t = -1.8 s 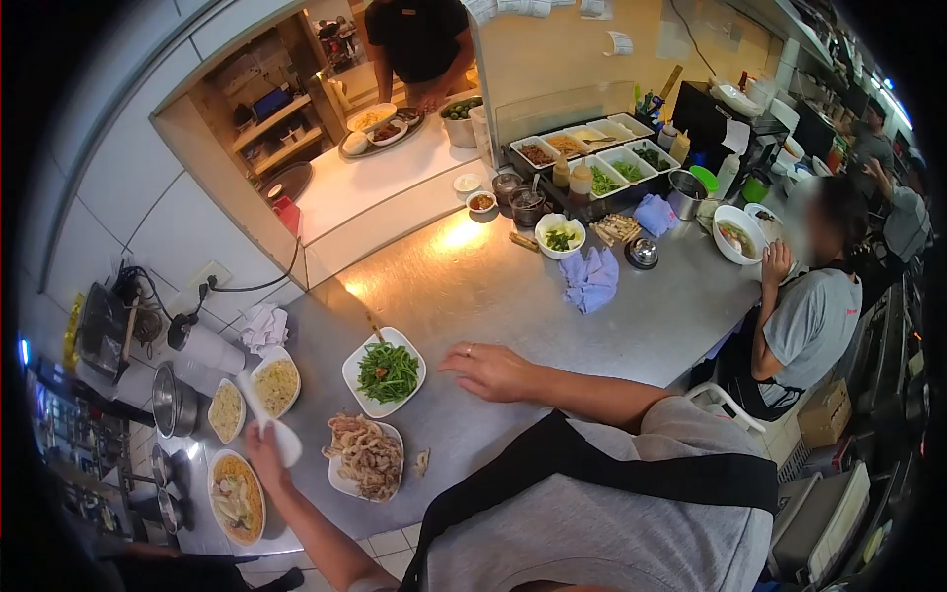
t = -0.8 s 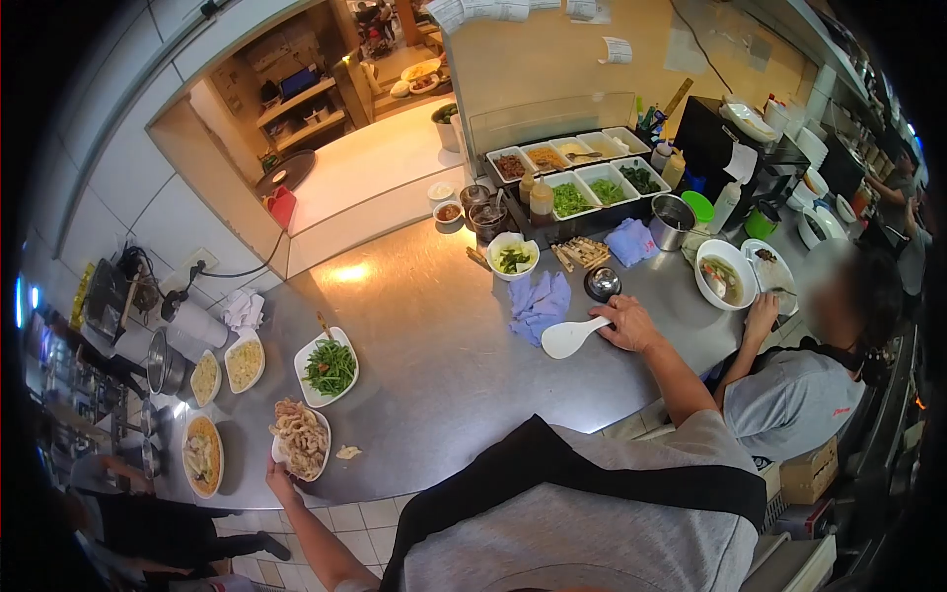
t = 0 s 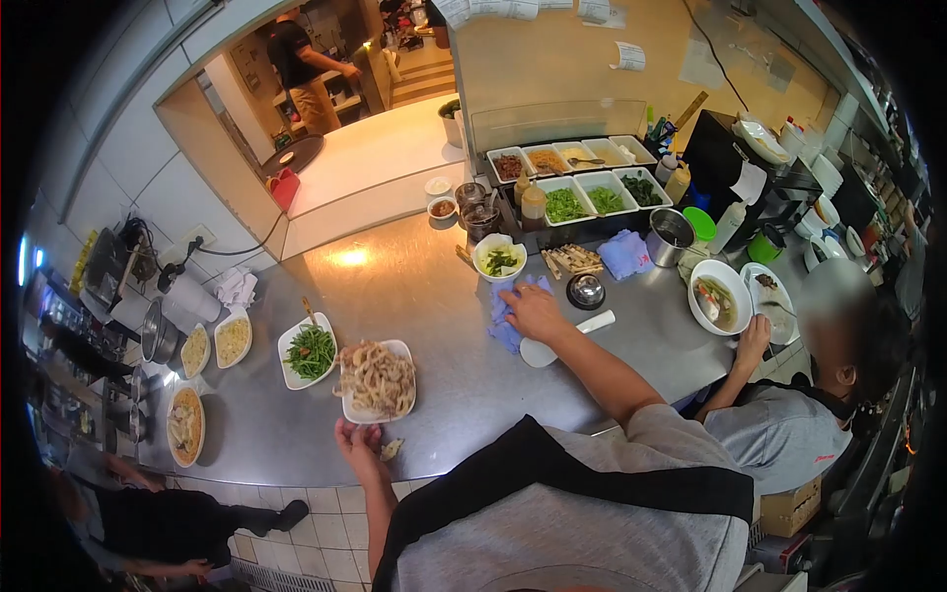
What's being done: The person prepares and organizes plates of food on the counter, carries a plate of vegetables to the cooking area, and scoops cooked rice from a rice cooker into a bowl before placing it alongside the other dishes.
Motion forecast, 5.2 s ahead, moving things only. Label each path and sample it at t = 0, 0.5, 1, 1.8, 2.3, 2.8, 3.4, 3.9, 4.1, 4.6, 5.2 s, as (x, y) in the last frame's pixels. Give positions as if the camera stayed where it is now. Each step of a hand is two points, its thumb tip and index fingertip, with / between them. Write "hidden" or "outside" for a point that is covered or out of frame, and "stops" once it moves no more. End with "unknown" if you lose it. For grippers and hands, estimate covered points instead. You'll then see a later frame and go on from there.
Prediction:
white plate of fried squid: (377, 380) (382, 363) (382, 363) (382, 363) (382, 363) (382, 363) (379, 365) (434, 370) (462, 367) (477, 367) (474, 366)
blue-purple cloth: (509, 314) (477, 364) (477, 357) (460, 365) (463, 366) (484, 352) (536, 354) stops
white plate of stir-fried greens: (308, 352) (308, 352) (308, 352) (308, 352) (308, 352) (308, 352) (314, 341) (392, 305) (426, 299) (441, 295) (441, 295)
left hand: (357, 430)/(342, 419) (481, 380)/(469, 357) (470, 369)/(466, 362) (456, 391)/(450, 379) (454, 391)/(451, 383) (325, 422)/(327, 422) (299, 371)/(298, 358) (369, 333)/(369, 320) (398, 331)/(400, 319) (443, 352)/(439, 339) (430, 347)/(428, 335)
right hand: (511, 315)/(507, 296) (482, 362)/(461, 333) (507, 367)/(498, 353) (470, 372)/(459, 362) (469, 365)/(463, 364) (460, 360)/(447, 345) (414, 375)/(412, 350) (469, 385)/(470, 360) (500, 385)/(503, 358) (519, 381)/(520, 347) (469, 326)/(473, 318)

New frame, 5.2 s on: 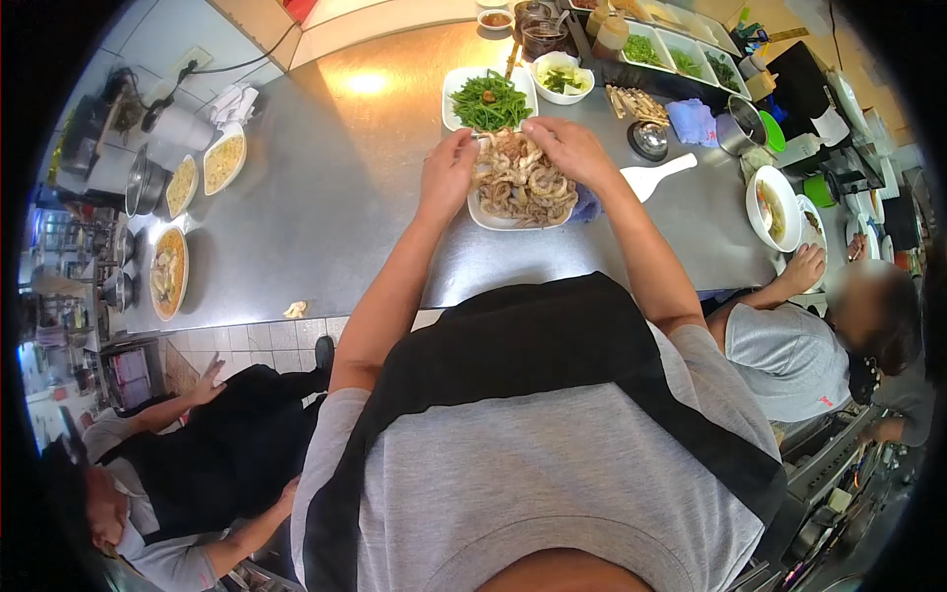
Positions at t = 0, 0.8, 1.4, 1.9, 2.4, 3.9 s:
left hand: (475, 147)/(471, 135) (498, 210)/(463, 166) (517, 210)/(480, 145) (502, 224)/(450, 166) (398, 237)/(366, 219) (405, 225)/(374, 217)
right hand: (530, 129)/(532, 125) (517, 145)/(507, 137) (533, 203)/(508, 140) (589, 195)/(587, 174) (622, 60)/(613, 37) unknown

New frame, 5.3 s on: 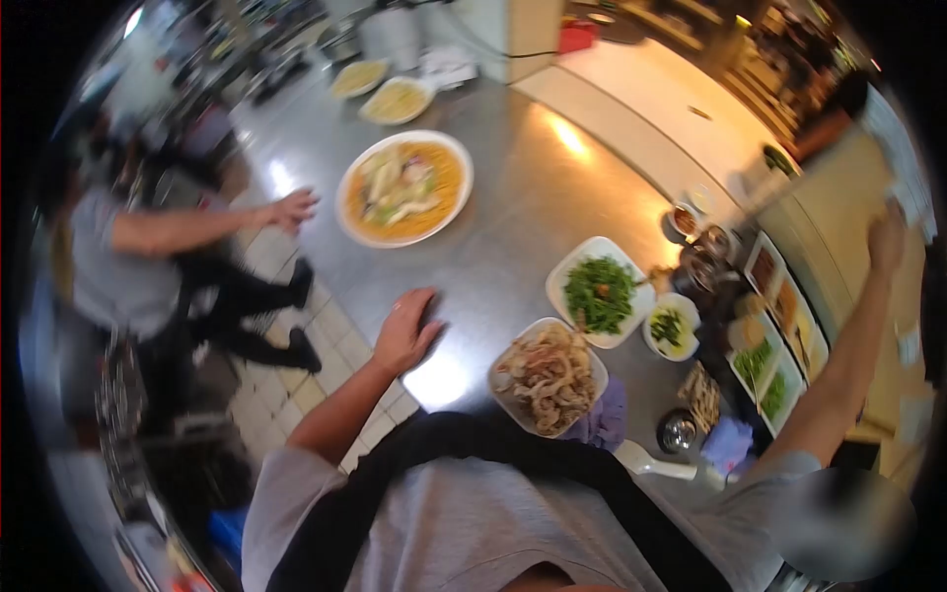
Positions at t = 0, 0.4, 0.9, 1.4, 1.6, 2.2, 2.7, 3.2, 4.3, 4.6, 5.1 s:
square white plate of fried rice: (397, 101) (397, 101) (397, 101) (460, 105) (511, 133) (509, 244) (501, 270) stops
round white plate of noodles: (404, 188) (404, 188) (404, 188) (404, 188) (404, 188) (404, 188) (404, 188) (398, 185) (373, 141) stops
left hand: (437, 324)/(432, 291) (419, 307)/(415, 296) (376, 119)/(375, 121) (428, 116)/(433, 114) (476, 129)/(483, 127) (499, 208)/(525, 205) (413, 245)/(410, 264) (397, 225)/(415, 226) (384, 233)/(389, 229) stops
right hand: (884, 214)/(892, 195) (884, 214)/(893, 193) (884, 227)/(896, 203) (879, 223)/(893, 199) (881, 224)/(893, 199) (884, 224)/(892, 199) (886, 228)/(896, 201) (886, 224)/(897, 200) (887, 220)/(899, 193) (877, 216)/(889, 191) (885, 236)/(908, 205)

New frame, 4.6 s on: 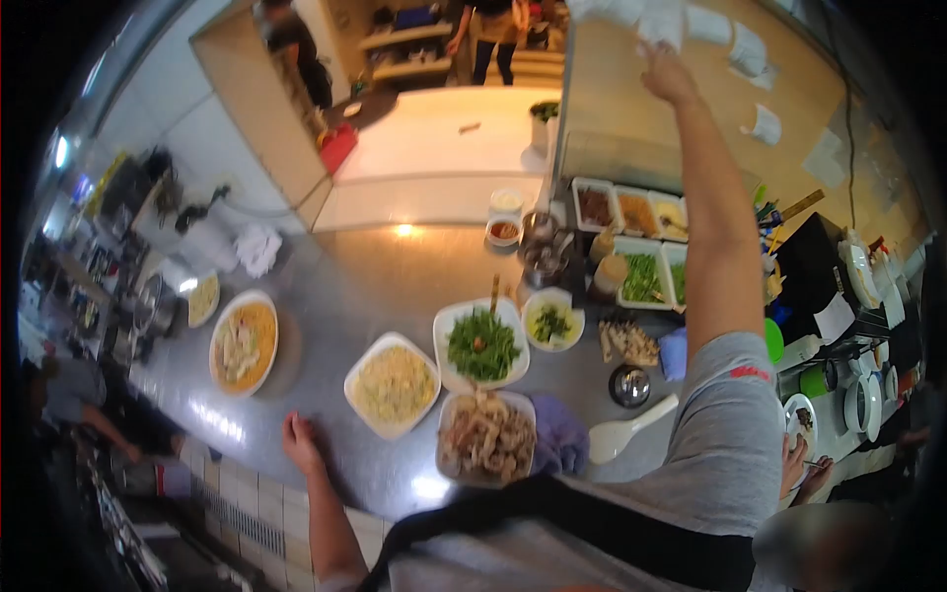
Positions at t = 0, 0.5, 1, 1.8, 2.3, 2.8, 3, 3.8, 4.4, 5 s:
left hand: (295, 415)/(297, 411) (295, 414)/(299, 412) (297, 417)/(301, 414) (298, 416)/(301, 413) (299, 416)/(302, 412) (303, 418)/(303, 411) (330, 459)/(307, 444) outside outside unknown
right hand: (650, 66)/(645, 36) (663, 76)/(663, 28) (679, 90)/(676, 59) (650, 69)/(651, 39) (651, 73)/(647, 42) (450, 234)/(423, 207) (312, 440)/(291, 427) (297, 495)/(274, 498) (332, 577)/(323, 573) unknown

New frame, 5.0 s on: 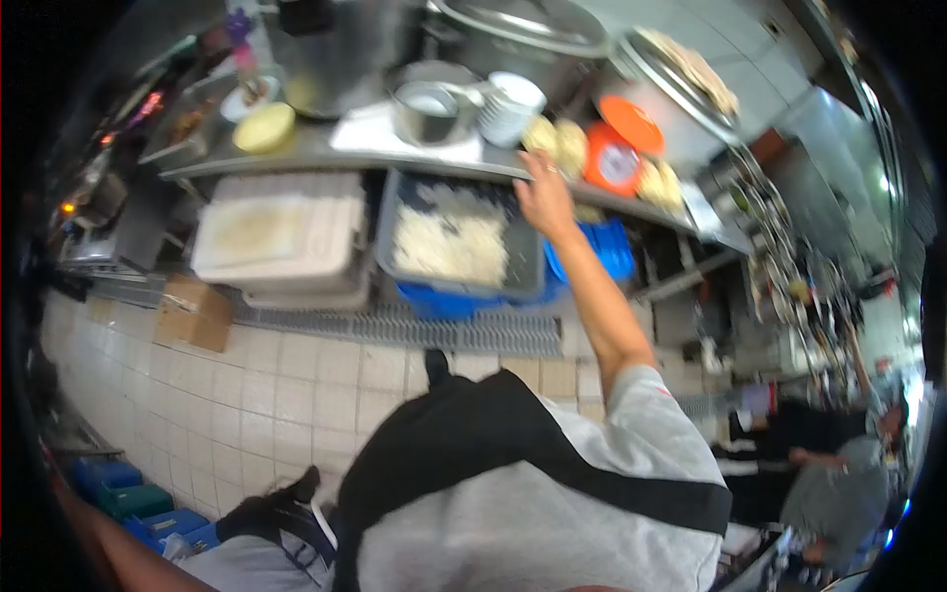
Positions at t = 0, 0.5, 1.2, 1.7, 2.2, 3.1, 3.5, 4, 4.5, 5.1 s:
small white rice bowl: (515, 92) (514, 90) (282, 26) (207, 117) (207, 83) outside outside outside outside outside
white plastic rice paddle: hidden (465, 88) (465, 88) (465, 88) (465, 88) (457, 92) outside hidden hidden outside
right hand: (520, 182)/(526, 157) (514, 94)/(518, 94) (261, 40)/(263, 33) outside unknown

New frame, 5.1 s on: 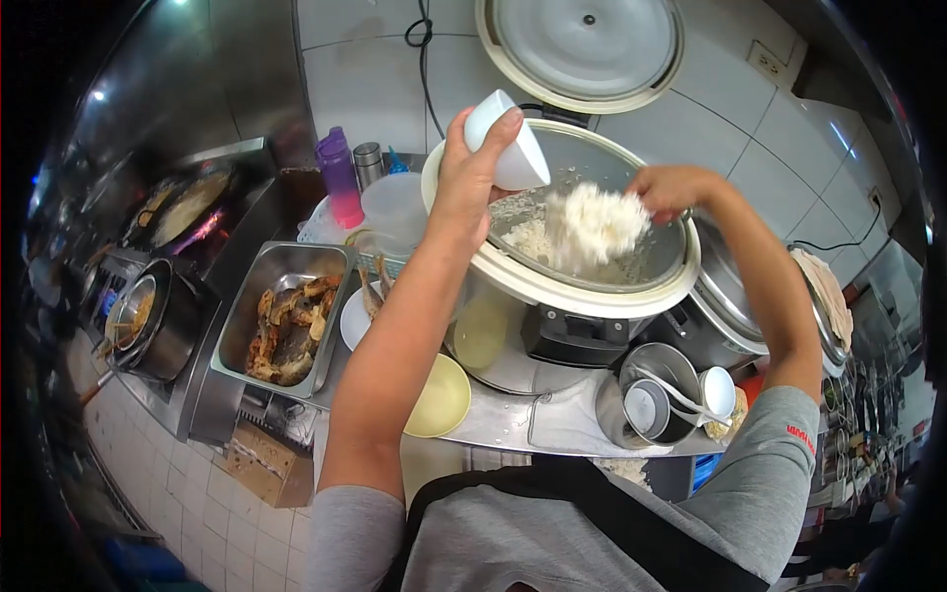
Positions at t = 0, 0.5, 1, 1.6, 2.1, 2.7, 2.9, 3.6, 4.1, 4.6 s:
small white rice bowl: (507, 144) (511, 145) (497, 136) (490, 136) (517, 147) (505, 133) (502, 133) (515, 139) (531, 147) (525, 145)
white plastic rice paddle: (604, 218) (560, 95) (572, 158) (582, 236) (547, 141) (571, 126) (578, 121) (604, 105) (567, 107) (562, 110)
left hand: (515, 115)/(489, 113) (496, 103)/(497, 125) (489, 105)/(471, 110) (479, 105)/(466, 109) (516, 111)/(491, 121) (489, 106)/(474, 109) (482, 104)/(471, 108) (489, 102)/(484, 111) (504, 102)/(512, 119) (473, 99)/(526, 118)
right hand: (635, 212)/(643, 221) (601, 103)/(611, 106) (499, 267)/(485, 257) (605, 225)/(618, 240) (597, 189)/(575, 148) (542, 265)/(541, 256) (537, 280)/(531, 270) (640, 145)/(630, 142) (624, 166)/(597, 120) (625, 180)/(594, 147)

